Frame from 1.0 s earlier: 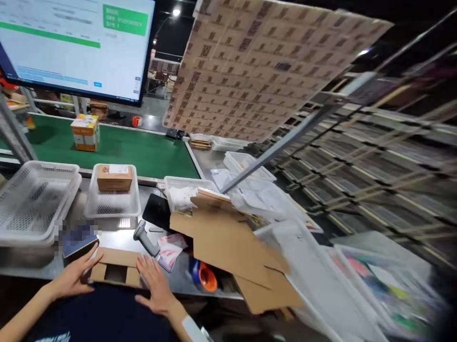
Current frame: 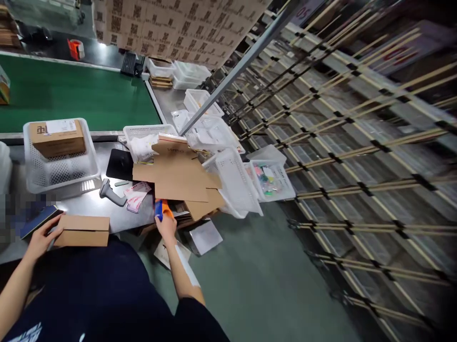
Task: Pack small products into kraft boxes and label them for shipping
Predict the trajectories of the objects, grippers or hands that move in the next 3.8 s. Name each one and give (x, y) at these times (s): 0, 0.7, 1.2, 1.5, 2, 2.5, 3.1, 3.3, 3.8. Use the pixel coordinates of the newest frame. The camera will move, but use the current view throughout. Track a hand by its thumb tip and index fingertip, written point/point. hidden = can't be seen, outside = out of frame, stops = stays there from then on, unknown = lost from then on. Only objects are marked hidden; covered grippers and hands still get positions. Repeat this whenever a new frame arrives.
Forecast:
small kraft box: (82, 231) (79, 231) (83, 229) (87, 228) (87, 232) (86, 230) (82, 229) (86, 228) (73, 230)
blue and orange tape dispenser: (164, 211) (84, 233) (93, 236) (87, 234) (96, 231) (94, 230) (92, 228) (110, 230) hidden
left hand: (63, 225)/(64, 216) (69, 223)/(74, 219) (67, 230)/(75, 235) (68, 228)/(68, 235) (64, 220)/(62, 225) (69, 225)/(78, 220) (76, 241)/(78, 217) (74, 239)/(75, 217) (88, 250)/(93, 228)
right hand: (157, 217)/(159, 217) (87, 240)/(104, 237) (97, 244)/(108, 241) (92, 243)/(105, 242) (97, 238)/(117, 236) unknown

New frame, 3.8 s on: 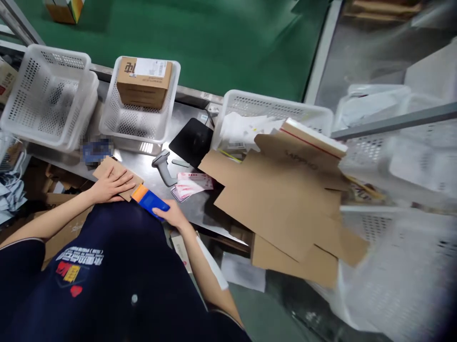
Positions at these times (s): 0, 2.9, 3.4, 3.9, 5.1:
small kraft box: (118, 179) (129, 184) (138, 189) (147, 195) (126, 184)
dark blue product box: (97, 151) (105, 149) (115, 157) (133, 170) (127, 183)
left hand: (124, 200)/(134, 186) (103, 161)/(96, 138) (132, 182)/(121, 163) (133, 192)/(145, 172) (117, 181)/(122, 166)

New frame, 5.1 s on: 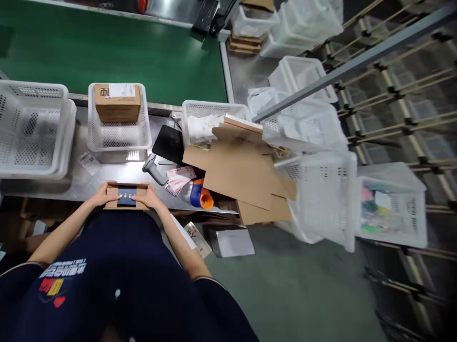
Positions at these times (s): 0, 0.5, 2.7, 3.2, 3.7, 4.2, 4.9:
blue and orange tape dispenser: (201, 195) (201, 195) (123, 204) (114, 200) (120, 201) (119, 203) (138, 209)
left hand: (118, 196)/(116, 182) (106, 208)/(114, 196) (118, 190)/(117, 200) (113, 187)/(112, 192) (111, 187)/(111, 192) (114, 189)/(124, 188) (121, 204)/(123, 190)
right hand: (131, 195)/(138, 184) (147, 212)/(139, 197) (135, 216)/(146, 214) (130, 210)/(140, 212) (132, 208)/(145, 212) (132, 210)/(145, 213) (145, 218)/(158, 221)

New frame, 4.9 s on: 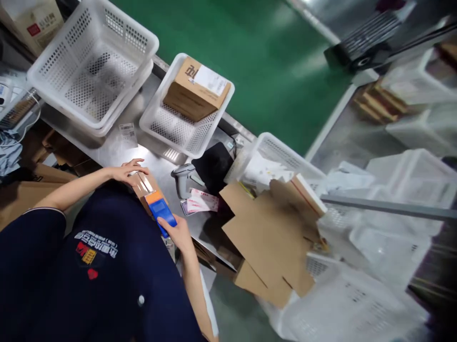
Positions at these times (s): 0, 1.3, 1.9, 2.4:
small kraft box: (146, 188) (140, 173) (141, 167) (155, 175)
blue and orange tape dispenser: (161, 211) (156, 202) (189, 215) (214, 225)
left hand: (138, 187)/(145, 175) (134, 184)/(146, 186) (142, 185)/(141, 189) (162, 164)/(167, 162)
right hand: (156, 217)/(164, 225) (154, 205)/(160, 212) unknown

